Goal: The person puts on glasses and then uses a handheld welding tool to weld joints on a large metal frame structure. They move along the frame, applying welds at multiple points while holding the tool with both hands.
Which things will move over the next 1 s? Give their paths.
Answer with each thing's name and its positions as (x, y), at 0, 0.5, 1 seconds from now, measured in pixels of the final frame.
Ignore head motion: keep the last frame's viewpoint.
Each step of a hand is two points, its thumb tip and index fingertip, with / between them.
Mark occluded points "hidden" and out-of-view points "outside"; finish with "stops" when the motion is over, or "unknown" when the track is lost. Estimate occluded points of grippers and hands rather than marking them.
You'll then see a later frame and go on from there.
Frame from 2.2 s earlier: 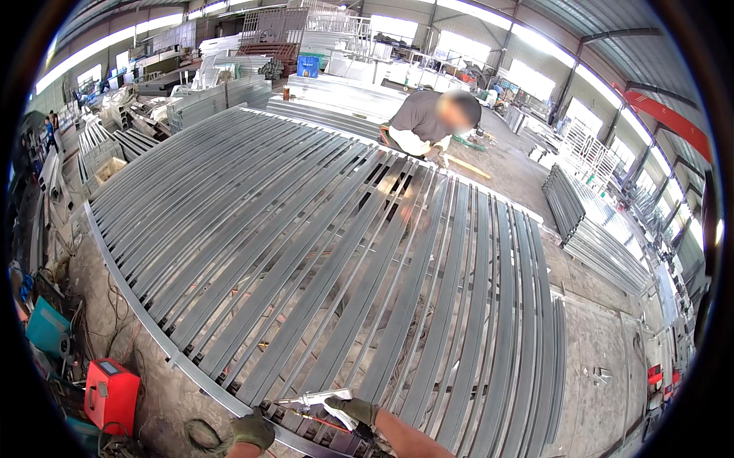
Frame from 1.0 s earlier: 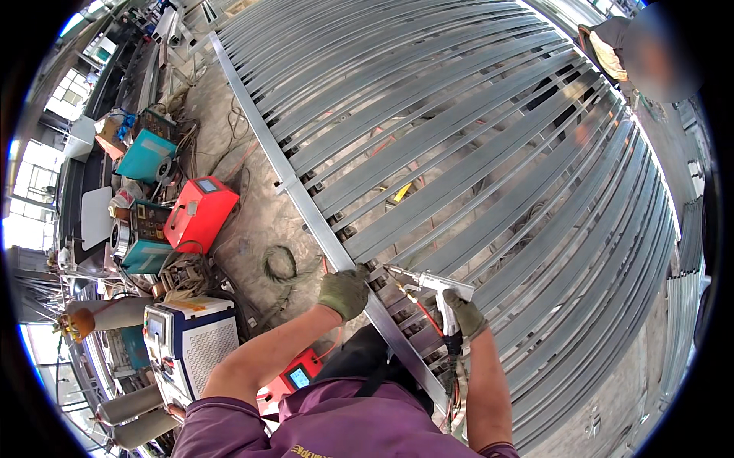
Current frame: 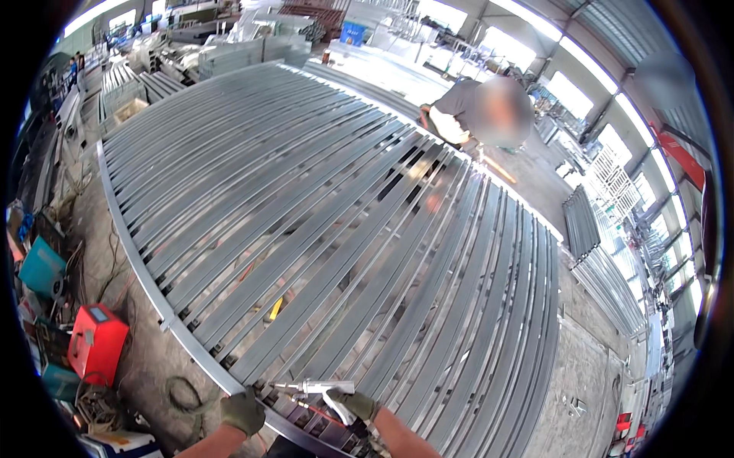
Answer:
left hand: (258, 409)/(248, 393) (256, 405)/(243, 387) (257, 377)/(246, 359)

